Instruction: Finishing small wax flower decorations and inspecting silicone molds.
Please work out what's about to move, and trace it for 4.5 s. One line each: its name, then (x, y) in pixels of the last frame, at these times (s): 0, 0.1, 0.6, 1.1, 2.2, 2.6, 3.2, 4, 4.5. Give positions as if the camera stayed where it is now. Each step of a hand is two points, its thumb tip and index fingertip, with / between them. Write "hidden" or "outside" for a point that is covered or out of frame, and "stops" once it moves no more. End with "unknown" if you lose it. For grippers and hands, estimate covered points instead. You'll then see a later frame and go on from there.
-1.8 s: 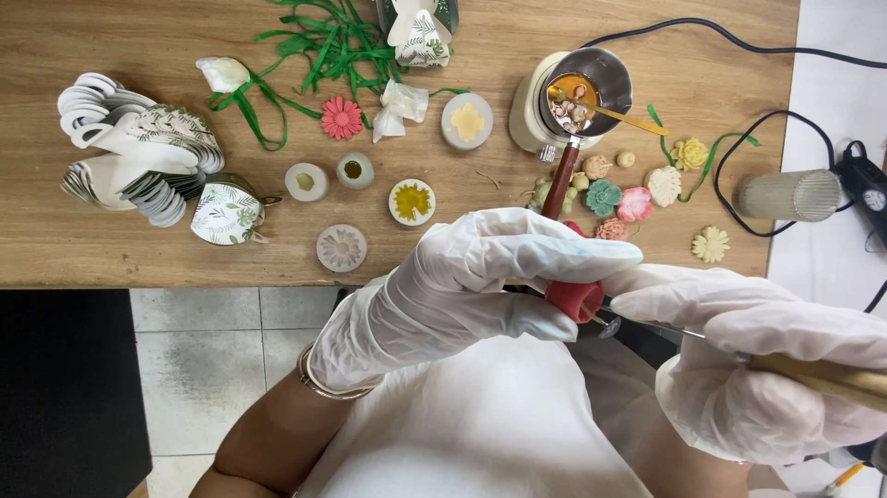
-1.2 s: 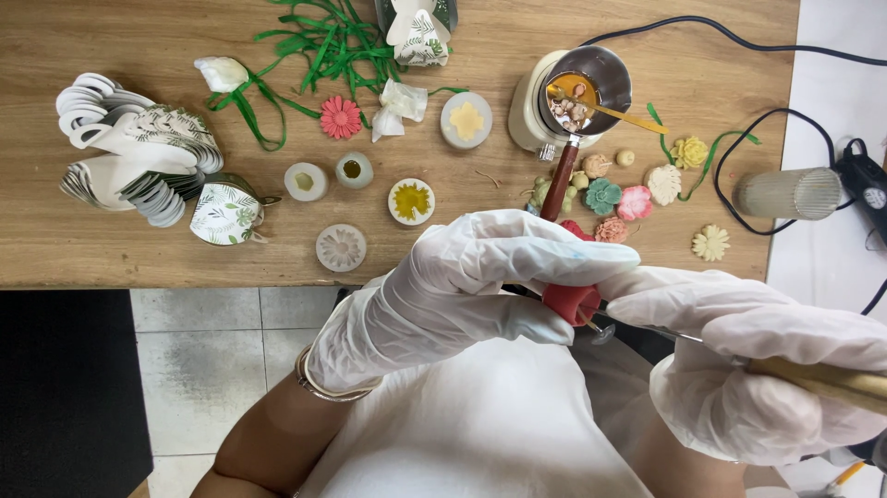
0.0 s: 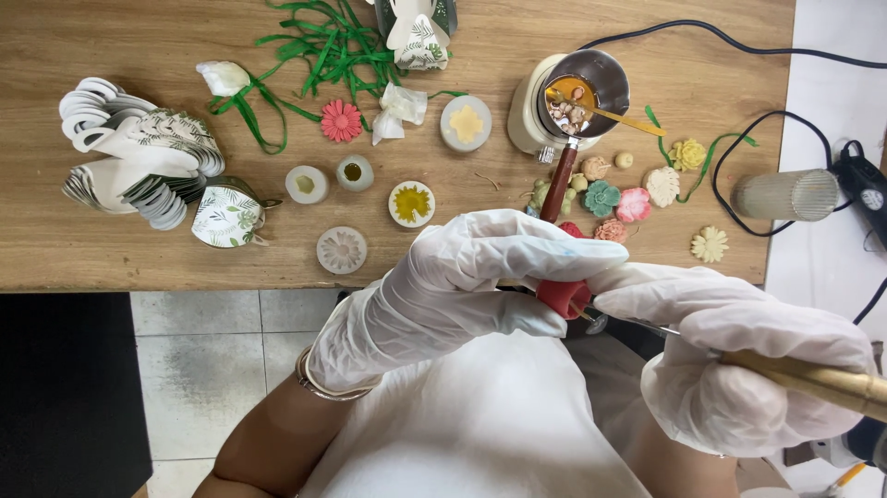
red wax rose candle: (563, 296) (558, 295) (564, 298) (560, 298) (602, 309) (612, 328) (604, 326) (542, 208) (553, 234)
wooden-handled awl: (751, 361) (744, 360) (736, 369) (726, 371) (703, 353) hidden hidden (696, 290) (617, 242)
wick with metal tab: (590, 320) (585, 317) (588, 318) (582, 316) hidden hidden hidden (553, 227) (564, 246)
left hand: (556, 349)/(591, 264) (555, 344)/(589, 260) (561, 349)/(597, 266) (554, 346)/(591, 265) (615, 360)/(610, 293) (623, 389)/(648, 297) (613, 380)/(642, 298) (513, 197)/(557, 167) (525, 224)/(566, 194)
right hand: (769, 367)/(747, 323) (714, 328)/(709, 324) (725, 391)/(700, 320) (682, 379)/(671, 329) (790, 388)/(705, 327) (640, 281)/(613, 245) (613, 311)/(614, 286) (670, 303)/(707, 299) (564, 259)/(589, 247)

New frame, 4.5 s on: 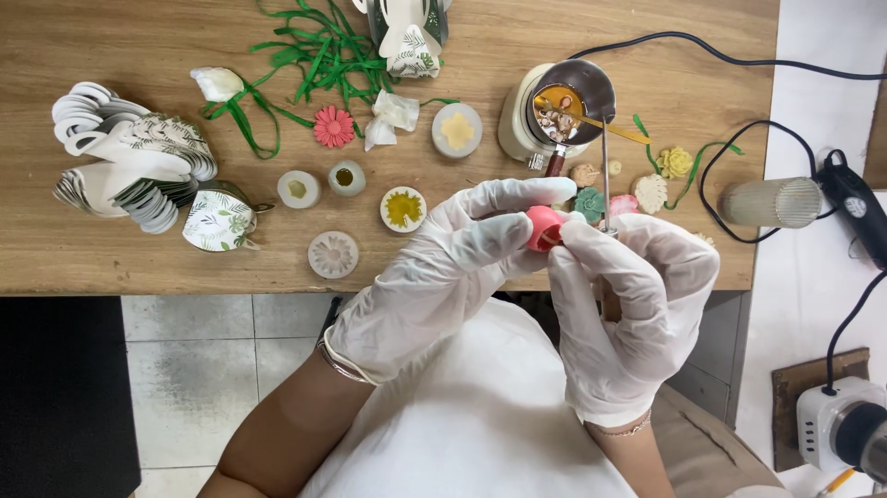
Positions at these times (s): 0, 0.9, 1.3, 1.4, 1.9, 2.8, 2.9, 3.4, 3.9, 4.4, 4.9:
red wax rose candle: (543, 228) (536, 234) (536, 242) (533, 240) (539, 232) (550, 246) (553, 255) (577, 299) (575, 305) (581, 302) (575, 298)
wooden-handled awl: (607, 235) (669, 241) (663, 258) (662, 262) (655, 282) (593, 330) (583, 321) (583, 305) (590, 306) (576, 301) hidden
wick with metal tab: (554, 241) (611, 255) hidden hidden hidden hidden hidden hidden hidden hidden hidden
left hand: (515, 219)/(556, 188) (493, 213)/(564, 217) (492, 221)/(560, 234) (492, 214)/(565, 225) (504, 207)/(565, 211) (532, 249)/(557, 219) (548, 268)/(576, 217) (580, 346)/(579, 277) (586, 352)/(583, 284) (589, 344)/(598, 262) (585, 342)/(587, 274)
right hand: (555, 253)/(579, 241) (637, 260)/(649, 252) (533, 241)/(533, 230) (529, 244)/(521, 236) (651, 298)/(680, 261) (595, 335)/(613, 306) (579, 334)/(601, 305) (572, 335)/(595, 297) (588, 326)/(604, 314) (568, 322)/(613, 297) (569, 313)/(588, 300)

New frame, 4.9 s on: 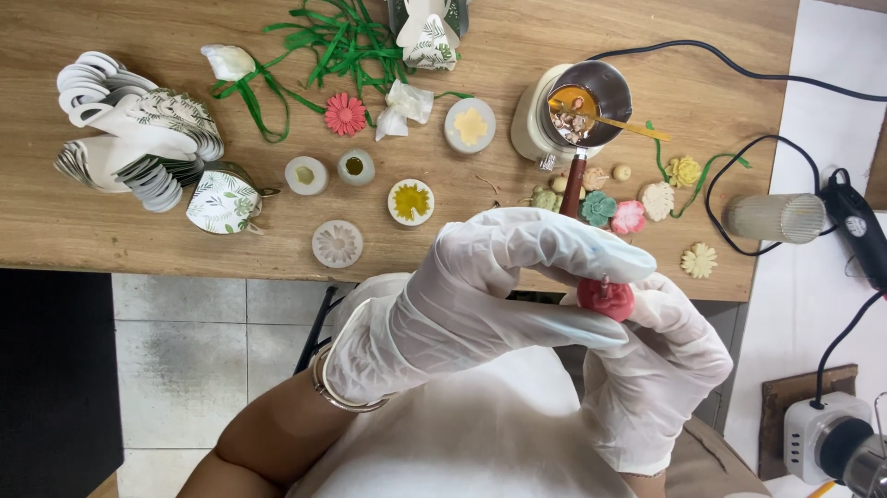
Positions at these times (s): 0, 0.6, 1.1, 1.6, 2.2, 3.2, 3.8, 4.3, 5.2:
red wax rose candle: (606, 297) (612, 282) (470, 164) (419, 226) (476, 229) (547, 239) (556, 238) (557, 240) (561, 248)
wooden-handled awl: hidden hidden (519, 240) (527, 223) (556, 168) stops
short plain wick piece: (489, 183) (489, 183) (489, 183) (518, 194) (567, 213) (600, 244) (599, 237) (615, 248) (615, 251)
left hand: (614, 344)/(621, 273) (608, 334)/(619, 247) (459, 160)/(467, 119) (423, 240)/(421, 207) (485, 258)/(482, 196) (556, 278)/(554, 214) (565, 278)/(564, 210) (571, 285)/(565, 219) (574, 293)/(572, 215)
right hand: (588, 310)/(608, 298) (598, 318)/(595, 287) (511, 248)/(517, 232) (501, 192)/(505, 183) (574, 224)/(579, 210) (588, 258)/(640, 261) (581, 258)/(629, 266) (615, 269)/(661, 258) (608, 263)/(660, 250)

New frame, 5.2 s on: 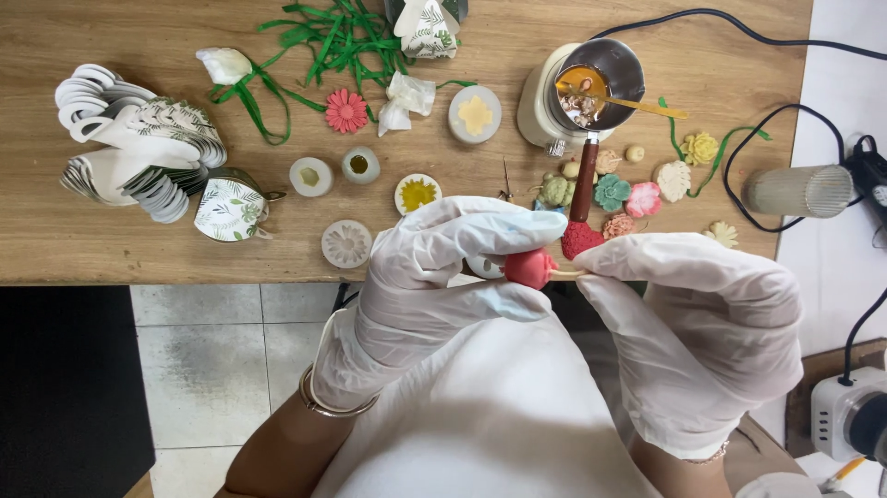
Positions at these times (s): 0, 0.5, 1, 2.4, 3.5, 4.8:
red wax rose candle: (529, 268) (537, 270) (539, 256) (559, 266) (373, 309) (401, 281)
short plain wick piece: (565, 274) (565, 275) (556, 253) (543, 289) hidden (377, 288)
left hand: (546, 313)/(538, 236) (551, 311)/(542, 236) (538, 281)/(551, 205) (546, 249)/(545, 262) (352, 307)/(365, 288) (392, 246)/(412, 257)
right hand: (580, 282)/(628, 268) (569, 288)/(642, 271) (663, 254)/(701, 246) (582, 248)/(574, 245) (466, 228)/(470, 224) (421, 378)/(426, 371)

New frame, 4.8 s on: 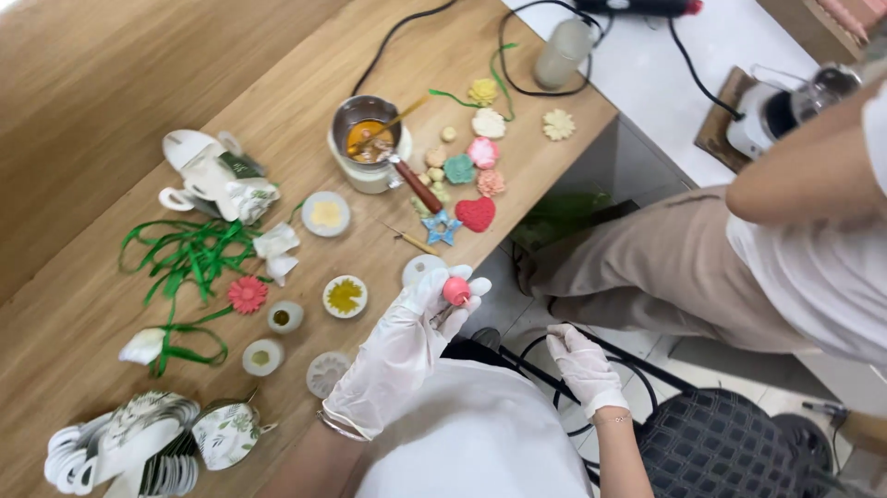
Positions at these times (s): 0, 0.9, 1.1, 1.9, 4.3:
red wax rose candle: (456, 290) (643, 483) outside outside outside
short plain wick piece: (446, 308) (635, 489) outside outside hidden
left hand: (428, 276)/(447, 270) (655, 464)/(651, 477) outside outside outside
right hand: (548, 340)/(548, 333) outside outside outside outside

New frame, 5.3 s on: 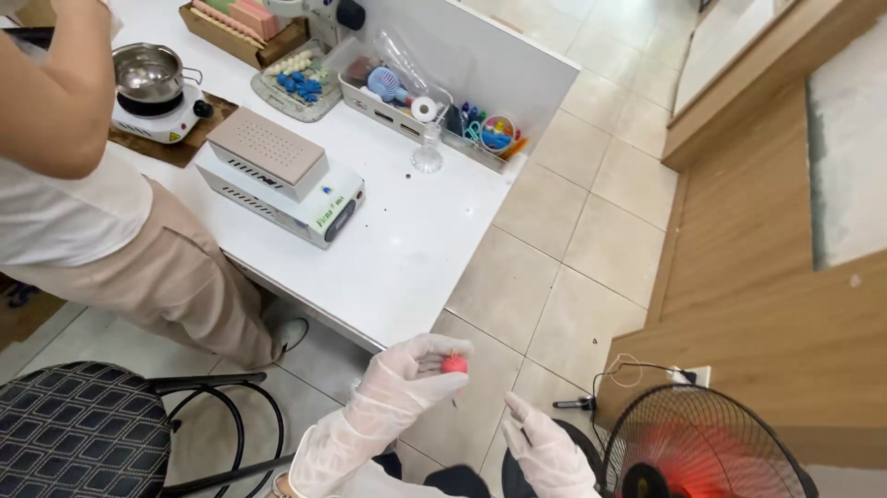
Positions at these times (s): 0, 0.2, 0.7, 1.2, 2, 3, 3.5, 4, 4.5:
red wax rose candle: (453, 365) (418, 308) (424, 292) (443, 250) (248, 475) outside hidden outside outside
short plain wick piece: hidden hidden hidden hidden (269, 455) outside hidden outside outside
small teal-handled scissors: (475, 134) (475, 134) (475, 134) (456, 100) (361, 274) outside outside outside outside
left hand: (461, 380)/(466, 351) (423, 316)/(425, 295) (381, 288)/(414, 287) (449, 252)/(435, 245) outside/(224, 479) outside unknown
right hand: (506, 432)/(511, 399) (495, 332)/(493, 305) (463, 118)/(458, 100) (460, 103)/(451, 88) (370, 288)/(347, 300) outside outside outside outside

